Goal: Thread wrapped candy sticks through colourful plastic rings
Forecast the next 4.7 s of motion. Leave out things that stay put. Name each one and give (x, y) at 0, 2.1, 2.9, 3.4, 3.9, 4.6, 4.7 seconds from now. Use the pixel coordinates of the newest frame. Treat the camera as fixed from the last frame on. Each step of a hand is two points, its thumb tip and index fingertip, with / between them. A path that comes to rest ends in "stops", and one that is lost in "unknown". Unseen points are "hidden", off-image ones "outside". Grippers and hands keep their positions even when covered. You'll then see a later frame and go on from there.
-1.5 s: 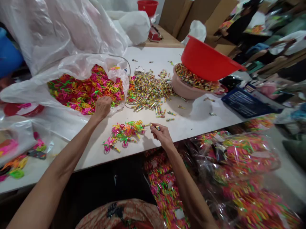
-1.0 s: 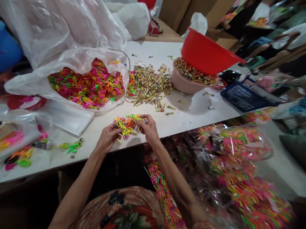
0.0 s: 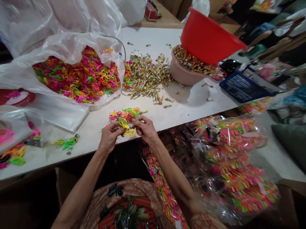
right hand: (132, 118)/(137, 123) (149, 116)/(148, 116) (127, 120)/(127, 119) (130, 123)/(130, 122) (123, 125)/(126, 126) (143, 101)/(142, 99) (154, 100)/(151, 99)

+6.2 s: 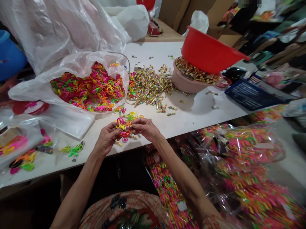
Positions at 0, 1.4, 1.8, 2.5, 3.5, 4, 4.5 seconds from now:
wrapped candy stick: hidden hidden (153, 118) (139, 134) hidden hidden hidden
orange plastic ring: hidden hidden hidden hidden hidden (102, 101) (117, 117)
right hand: (132, 125)/(132, 124) (161, 113)/(158, 114) (151, 113)/(153, 115) (140, 132)/(140, 132) (139, 117)/(137, 117) (174, 114)/(168, 113) (132, 121)/(132, 119)

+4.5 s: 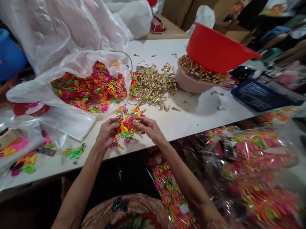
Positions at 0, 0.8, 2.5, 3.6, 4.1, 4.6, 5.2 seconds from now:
orange plastic ring: (119, 120) (128, 135) hidden hidden hidden hidden hidden
wrapped candy stick: (135, 122) (137, 132) hidden hidden hidden hidden hidden
pink plastic ring: hidden hidden (100, 113) (120, 133) (123, 136) (126, 136) (126, 134)
wrapped candy stick: hidden hidden (167, 107) (134, 132) (130, 138) (136, 136) (138, 137)
left hand: (121, 124)/(117, 119) (132, 138)/(127, 131) (100, 111)/(100, 108) (124, 135)/(123, 133) (125, 133)/(123, 133) (128, 138)/(126, 134) (130, 138)/(127, 134)
right hand: (134, 124)/(135, 121) (135, 132)/(137, 136) (160, 104)/(164, 108) (133, 130)/(135, 130) (131, 135)/(132, 135) (135, 133)/(135, 134) (139, 136)/(139, 137)

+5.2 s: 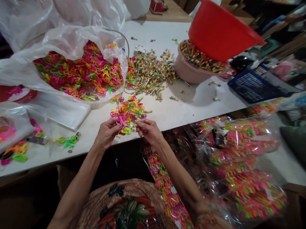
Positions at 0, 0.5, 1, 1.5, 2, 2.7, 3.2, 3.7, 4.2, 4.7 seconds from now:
small bunch of colourful plastic rings: hidden hidden hidden (97, 86) (93, 109) (118, 126) (125, 129) (128, 130) (131, 125) hidden
wrapped candy stick: hidden hidden hidden hidden hidden (129, 126) (133, 128) (134, 128) (136, 123) hidden
left hand: (126, 126)/(123, 122) (131, 128)/(127, 124) (101, 92)/(106, 93) (100, 85)/(98, 88) (90, 97)/(101, 100) (118, 115)/(118, 118) (127, 125)/(124, 121) (129, 127)/(125, 123) (133, 121)/(129, 120) (99, 96)/(99, 95)
right hand: (136, 123)/(135, 125) (133, 125)/(134, 126) (149, 104)/(148, 103) (159, 99)/(160, 95) unknown

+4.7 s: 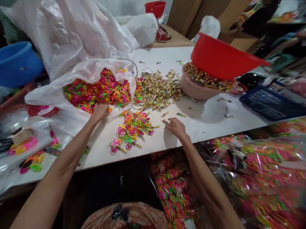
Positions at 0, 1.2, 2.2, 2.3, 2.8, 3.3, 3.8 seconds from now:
orange plastic ring: (109, 110) (138, 137) (137, 130) (136, 129) (138, 128) (138, 128) (138, 132)
wrapped candy stick: (166, 123) (145, 143) (143, 136) (142, 134) (145, 134) (144, 133) (143, 137)
left hand: (109, 111)/(109, 111) (139, 141)/(138, 138) (140, 133)/(137, 135) (139, 130)/(137, 131) (139, 133)/(138, 131) (140, 132)/(139, 131) (140, 135)/(138, 135)
right hand: (167, 124)/(165, 122) (146, 143)/(143, 145) (142, 135)/(144, 144) (142, 133)/(144, 143) (143, 131)/(147, 140) (145, 131)/(146, 137) (143, 135)/(148, 145)

